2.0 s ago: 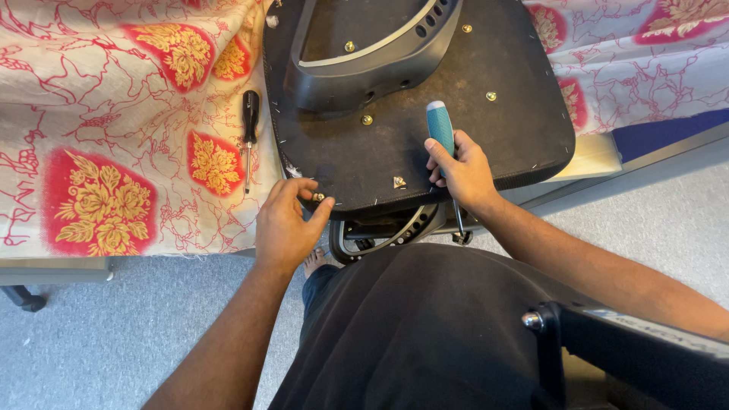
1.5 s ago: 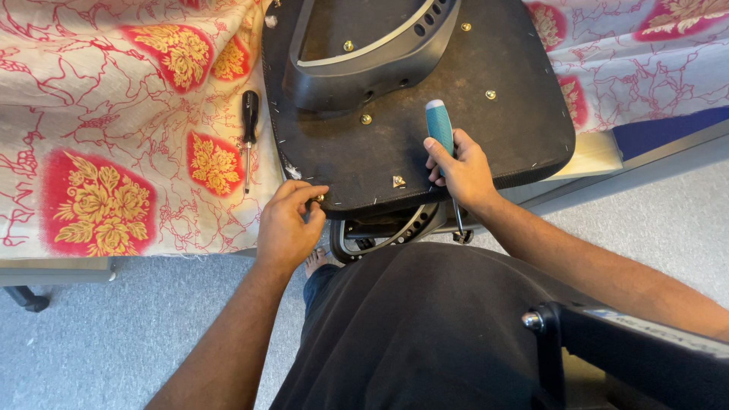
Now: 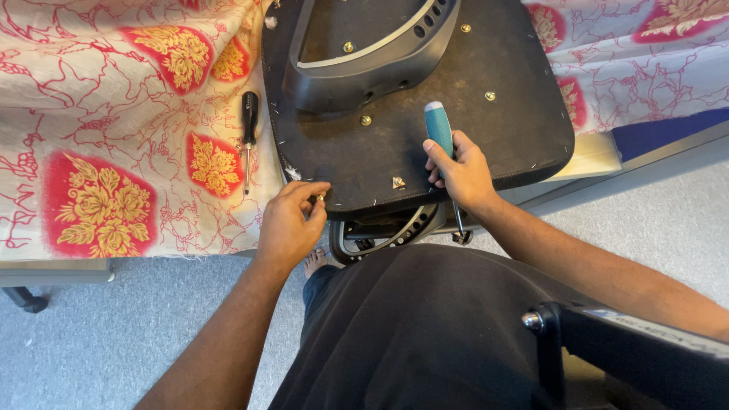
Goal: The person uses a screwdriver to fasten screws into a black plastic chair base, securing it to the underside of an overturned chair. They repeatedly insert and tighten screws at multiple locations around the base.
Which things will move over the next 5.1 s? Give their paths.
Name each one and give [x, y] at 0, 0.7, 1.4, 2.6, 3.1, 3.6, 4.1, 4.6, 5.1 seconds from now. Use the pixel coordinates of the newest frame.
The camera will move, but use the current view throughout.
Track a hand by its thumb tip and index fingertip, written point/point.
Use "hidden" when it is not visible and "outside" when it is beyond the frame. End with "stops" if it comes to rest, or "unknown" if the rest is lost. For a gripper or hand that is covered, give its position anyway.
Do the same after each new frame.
left hand: [326, 201]/[328, 185] [324, 199]/[323, 190] [326, 201]/[325, 191] [327, 208]/[315, 187] [325, 206]/[329, 191] [324, 207]/[311, 196] [328, 205]/[322, 195] stops

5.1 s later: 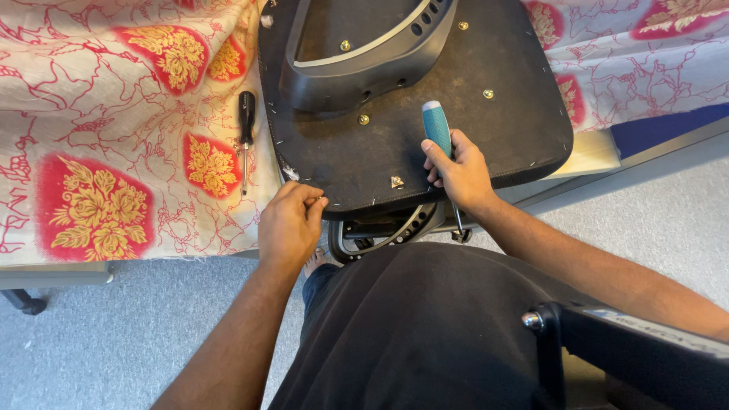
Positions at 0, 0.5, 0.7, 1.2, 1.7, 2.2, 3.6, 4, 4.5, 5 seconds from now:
left hand: [328, 199]/[321, 195] [325, 202]/[324, 193] [327, 202]/[313, 197] [326, 200]/[313, 198] [267, 164]/[254, 151] [253, 168]/[242, 162] [235, 154]/[233, 149] [234, 151]/[232, 146] [236, 148]/[232, 145] [229, 115]/[226, 111]

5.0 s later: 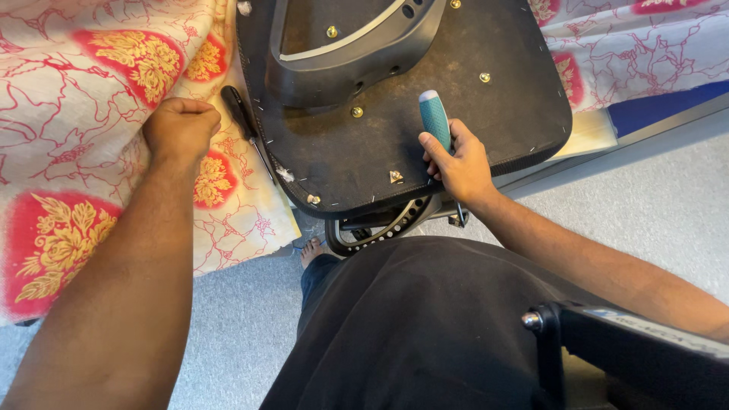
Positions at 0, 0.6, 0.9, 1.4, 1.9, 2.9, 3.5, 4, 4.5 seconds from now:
teal-handled screwdriver: [439, 132] [440, 131] [440, 133] [442, 133] [476, 170] [547, 132] [528, 60] [537, 55] [532, 53]
black plastic armrest frame: [354, 59] [354, 59] [354, 59] [354, 59] [354, 59] [354, 59] [371, 42] [373, 42] [353, 44]
black chair seat: [403, 88] [403, 88] [403, 88] [403, 88] [403, 88] [403, 88] [382, 74] [384, 76] [371, 85]
left hand: [217, 113]/[214, 109] [223, 150]/[221, 141] [225, 151]/[219, 142] [264, 91]/[259, 82] [450, 90]/[452, 83] [453, 49]/[459, 42] [347, 71]/[329, 29] [354, 80]/[325, 53] [352, 72]/[311, 46]
right hand: [423, 137]/[429, 136] [425, 136]/[430, 134] [426, 139]/[432, 136] [427, 139]/[432, 137] [463, 176]/[463, 173] [534, 129]/[532, 129] [519, 87]/[543, 36] [514, 80]/[550, 29] [512, 72]/[542, 22]

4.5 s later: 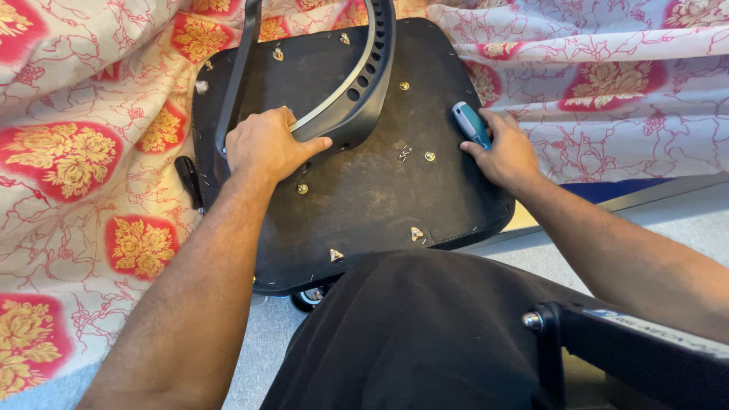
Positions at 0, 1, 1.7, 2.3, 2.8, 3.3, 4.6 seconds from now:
teal-handled screwdriver: [477, 132] [475, 136] [475, 136] [465, 126] [457, 117] [467, 142] [422, 125]
black plastic armrest frame: [326, 121] [325, 117] [327, 117] [328, 118] [328, 114] [325, 116] [264, 128]
bunch of small screws: [404, 153] [400, 156] hidden hidden [426, 121] stops
left hand: [328, 146]/[292, 125] [323, 147]/[289, 125] [324, 145]/[290, 125] [325, 147]/[291, 125] [325, 143]/[299, 116] [337, 144]/[302, 127] [209, 105]/[261, 145]
right hand: [463, 147]/[483, 110] [412, 158]/[401, 152] [401, 159]/[397, 151] [429, 129]/[423, 125] [439, 120]/[441, 108] [463, 159]/[479, 128] [390, 135]/[410, 136]

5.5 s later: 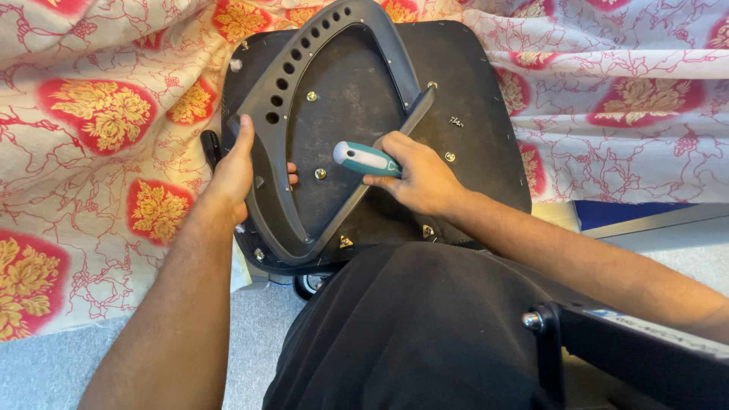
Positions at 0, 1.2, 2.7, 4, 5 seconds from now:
teal-handled screwdriver: [376, 163] [492, 93] [428, 104] stops
black plastic armrest frame: [279, 97] [300, 91] [286, 91] stops
left hand: [242, 116]/[284, 147] [401, 180]/[412, 143] [399, 189]/[393, 177] stops
right hand: [365, 183]/[377, 162] [484, 96]/[478, 90] [416, 124]/[431, 95] [431, 103]/[440, 54] [421, 82]/[434, 45]

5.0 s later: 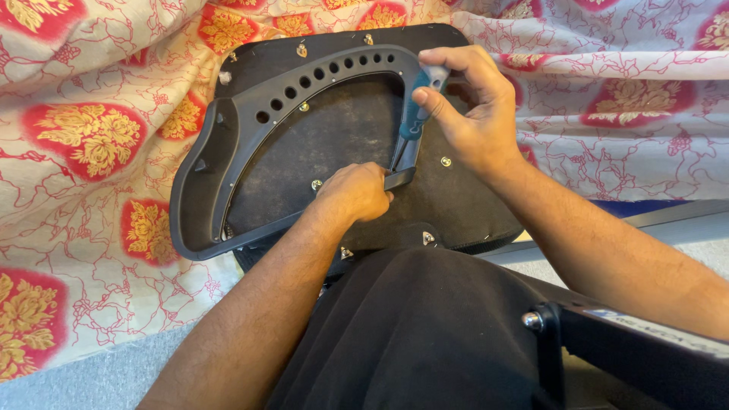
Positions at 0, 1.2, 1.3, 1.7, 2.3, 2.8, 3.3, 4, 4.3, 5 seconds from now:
teal-handled screwdriver: [415, 114] [419, 117] [422, 113] [415, 121] [419, 120] [425, 106] [435, 117] [436, 111] stops
left hand: [389, 198]/[382, 181] [390, 197]/[384, 178] [392, 198]/[385, 176] [411, 196]/[384, 177] [404, 201]/[389, 195] [412, 201]/[392, 197] [414, 200]/[392, 197] [419, 194]/[391, 193] stops
right hand: [410, 91]/[422, 55] [423, 92]/[426, 61] [434, 97]/[438, 61] [423, 103]/[420, 70] [416, 107]/[420, 72] [432, 87]/[445, 46] [447, 105]/[449, 72] [449, 94]/[453, 57] [449, 92]/[453, 57] [449, 97]/[462, 53]

